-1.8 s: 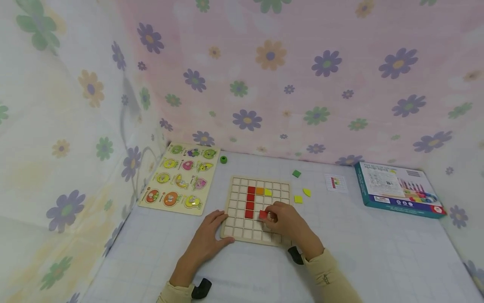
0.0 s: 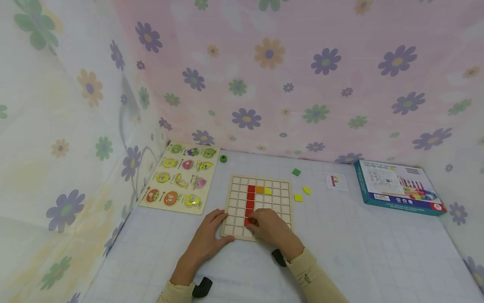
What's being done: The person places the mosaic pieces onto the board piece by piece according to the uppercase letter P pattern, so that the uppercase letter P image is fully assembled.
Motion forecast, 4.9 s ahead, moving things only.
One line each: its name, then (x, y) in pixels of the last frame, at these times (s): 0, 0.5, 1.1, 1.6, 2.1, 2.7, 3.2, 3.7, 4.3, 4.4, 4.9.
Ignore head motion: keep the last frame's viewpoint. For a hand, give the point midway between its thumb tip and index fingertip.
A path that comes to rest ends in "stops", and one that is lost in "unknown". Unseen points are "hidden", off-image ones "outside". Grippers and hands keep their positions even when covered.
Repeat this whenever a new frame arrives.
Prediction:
right hand: (251, 226) (255, 223) (284, 212) (307, 204) (313, 190) (309, 178) (305, 175) stops

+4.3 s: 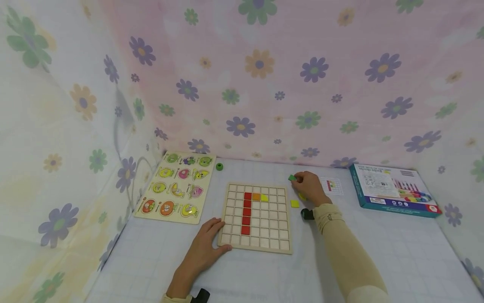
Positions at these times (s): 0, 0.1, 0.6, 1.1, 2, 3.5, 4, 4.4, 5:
green square mosaic tile: (292, 178) (292, 178) (293, 180) (295, 181) (281, 198) (257, 212) stops
right hand: (299, 180) (299, 180) (300, 181) (301, 183) (287, 201) (262, 216) (261, 218) (260, 214) (293, 202)

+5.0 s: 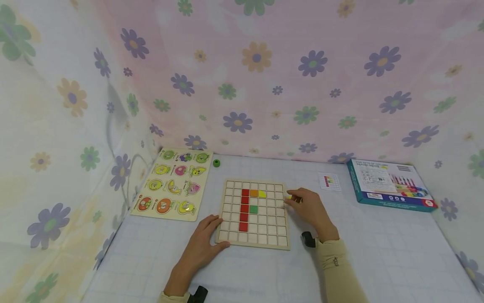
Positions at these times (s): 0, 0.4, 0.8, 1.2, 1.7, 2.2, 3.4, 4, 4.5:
right hand: (291, 198) (310, 197) (309, 194) (309, 192) (309, 190) (305, 189) stops

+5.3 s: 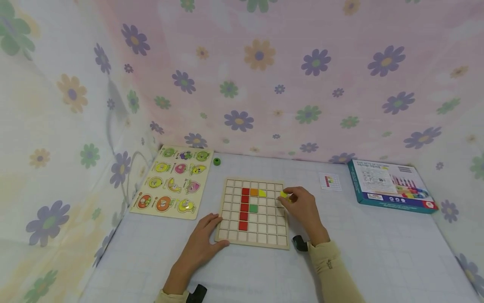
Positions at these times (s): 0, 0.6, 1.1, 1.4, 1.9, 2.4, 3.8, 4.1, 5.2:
yellow quarter-circle mosaic tile: (284, 195) (274, 201) (268, 204) (266, 205) (263, 207) stops
right hand: (286, 196) (276, 204) (270, 208) (268, 208) (264, 210) (264, 211) (264, 210) (264, 210) (304, 202)

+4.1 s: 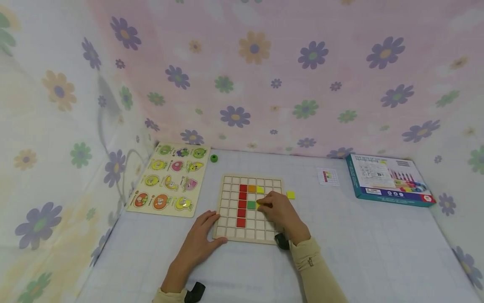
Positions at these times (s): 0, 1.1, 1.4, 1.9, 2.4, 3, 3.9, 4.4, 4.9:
yellow square mosaic tile: (290, 195) (290, 195) (290, 195) (291, 196) (291, 196) (282, 195) (262, 197) stops
right hand: (262, 207) (302, 198) (300, 196) (299, 198) (299, 199) (289, 197) (268, 199) stops

